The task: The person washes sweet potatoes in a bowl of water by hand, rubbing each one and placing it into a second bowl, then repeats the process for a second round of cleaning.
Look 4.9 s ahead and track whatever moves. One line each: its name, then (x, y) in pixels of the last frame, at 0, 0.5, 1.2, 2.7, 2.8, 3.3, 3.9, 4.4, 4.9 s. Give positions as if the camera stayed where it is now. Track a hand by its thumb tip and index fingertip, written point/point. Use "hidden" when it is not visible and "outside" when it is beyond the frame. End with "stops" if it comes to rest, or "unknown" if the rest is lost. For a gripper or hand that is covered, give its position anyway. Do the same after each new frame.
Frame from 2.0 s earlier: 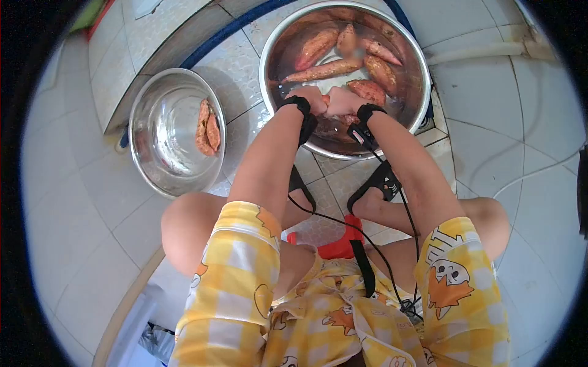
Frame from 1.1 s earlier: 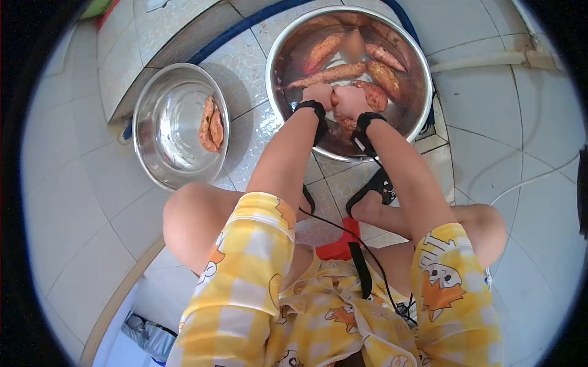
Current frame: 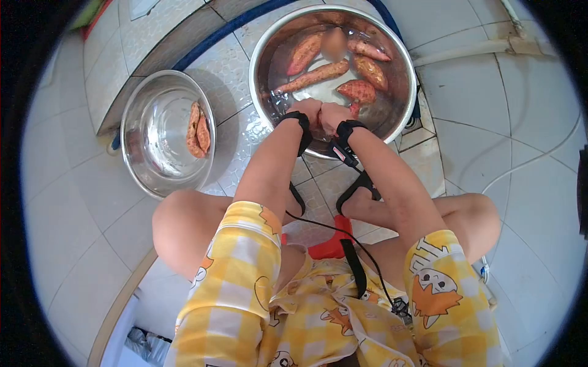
reddish-orange sweet potato: (320, 116) (337, 110) (324, 110) (314, 106) (316, 107) (320, 107) (322, 105) (319, 108) (311, 107)
left hand: (315, 121)/(318, 113) (331, 117)/(332, 107) (322, 112)/(321, 100) (309, 121)/(303, 111) (310, 119)/(308, 106) (316, 117)/(314, 107) (316, 104)/(315, 98) (310, 119)/(309, 110) (306, 112)/(307, 103)
right hand: (326, 124)/(329, 122) (343, 110)/(343, 107) (320, 118)/(327, 105) (321, 114)/(320, 103) (320, 118)/(323, 111) (324, 106)/(324, 104) (324, 117)/(328, 115) (328, 115)/(328, 106) (319, 110)/(318, 99)

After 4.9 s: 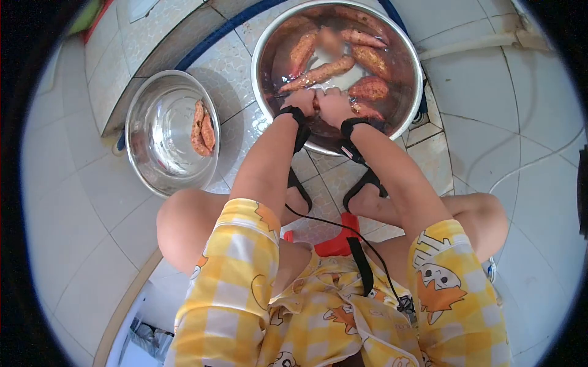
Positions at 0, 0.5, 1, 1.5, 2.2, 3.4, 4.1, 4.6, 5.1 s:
reddish-orange sweet potato: (316, 104) (318, 102) (324, 101) (319, 98) (321, 102) (324, 100) (330, 100) (324, 101) (330, 102)
left hand: (311, 108)/(311, 99) (310, 106)/(307, 98) (311, 107)/(309, 99) (310, 106)/(305, 94) (319, 111)/(312, 102) (323, 110)/(317, 106) (318, 106)/(316, 100) (325, 120)/(317, 120) (328, 112)/(322, 103)
right hand: (324, 106)/(322, 95) (330, 100)/(329, 94) (336, 100)/(335, 93) (329, 96)/(328, 90) (329, 105)/(329, 98) (331, 102)/(326, 91) (338, 114)/(343, 114) (334, 94)/(331, 88) (332, 111)/(333, 103)

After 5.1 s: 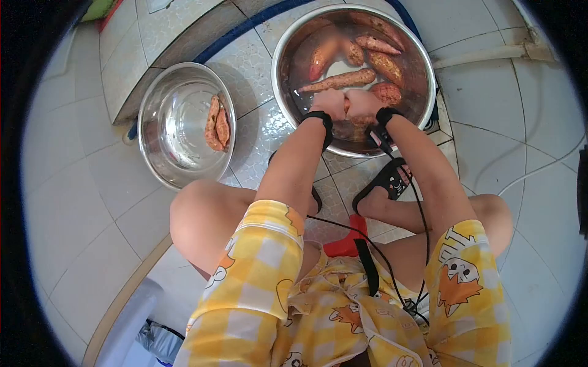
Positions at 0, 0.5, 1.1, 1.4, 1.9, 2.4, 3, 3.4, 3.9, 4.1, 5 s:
left hand: (344, 114)/(338, 105) (346, 108)/(344, 104) (334, 109)/(326, 93) (342, 102)/(326, 94) (334, 110)/(328, 90) (333, 116)/(329, 100) (336, 103)/(334, 89) (335, 116)/(328, 106) (336, 102)/(332, 85) (336, 110)/(329, 100) (336, 102)/(334, 93)
right hand: (348, 113)/(349, 105) (348, 96)/(342, 85) (353, 95)/(351, 90) (355, 92)/(355, 89) (351, 98)/(354, 92) (341, 109)/(344, 93) (346, 107)/(348, 99) (349, 103)/(346, 96) (337, 108)/(337, 96) (342, 110)/(343, 105) (342, 111)/(346, 102)

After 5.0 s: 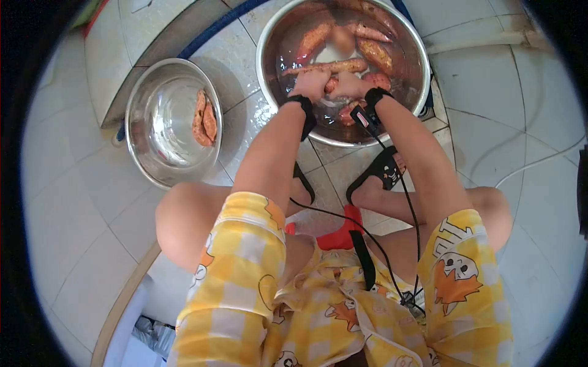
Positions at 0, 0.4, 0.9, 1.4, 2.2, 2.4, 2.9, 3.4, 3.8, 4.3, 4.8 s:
left hand: (325, 91)/(323, 81) (319, 105)/(312, 100) (316, 94)/(318, 85) (319, 98)/(317, 87) (321, 106)/(317, 96) (325, 95)/(323, 81) (322, 92)/(313, 83) (321, 91)/(309, 73) (324, 91)/(315, 75) (326, 86)/(318, 70) (328, 100)/(325, 89)
right hand: (332, 100)/(336, 90) (333, 88)/(332, 82) (332, 101)/(339, 97) (335, 95)/(340, 86) (336, 84)/(334, 79) (339, 89)/(338, 80) (335, 87)/(334, 74) (336, 88)/(333, 72) (333, 89)/(332, 76) (331, 85)/(330, 76) (331, 83)/(331, 81)

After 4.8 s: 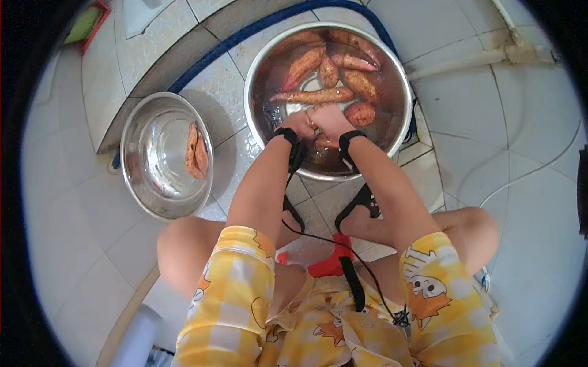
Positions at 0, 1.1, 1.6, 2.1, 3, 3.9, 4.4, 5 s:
left hand: (313, 134)/(310, 124) (310, 129)/(306, 120) (310, 136)/(308, 127) (312, 122)/(305, 110) (303, 122)/(295, 108) (303, 127)/(302, 100) (304, 125)/(302, 111) (308, 123)/(302, 104)
right hand: (316, 118)/(316, 115) (323, 122)/(323, 115) (317, 117)/(313, 111) (316, 130)/(320, 128) (318, 118)/(314, 107) (325, 120)/(326, 109) (323, 125)/(325, 117) (324, 120)/(325, 107)

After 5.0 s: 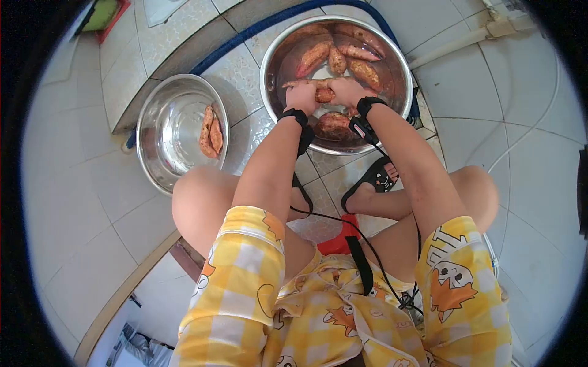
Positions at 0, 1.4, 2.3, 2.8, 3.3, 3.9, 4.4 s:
left hand: (318, 102)/(313, 85) (318, 108)/(311, 94) (318, 106)/(313, 95) (314, 101)/(309, 86) (311, 105)/(306, 95) (311, 101)/(308, 96) (307, 96)/(305, 86)

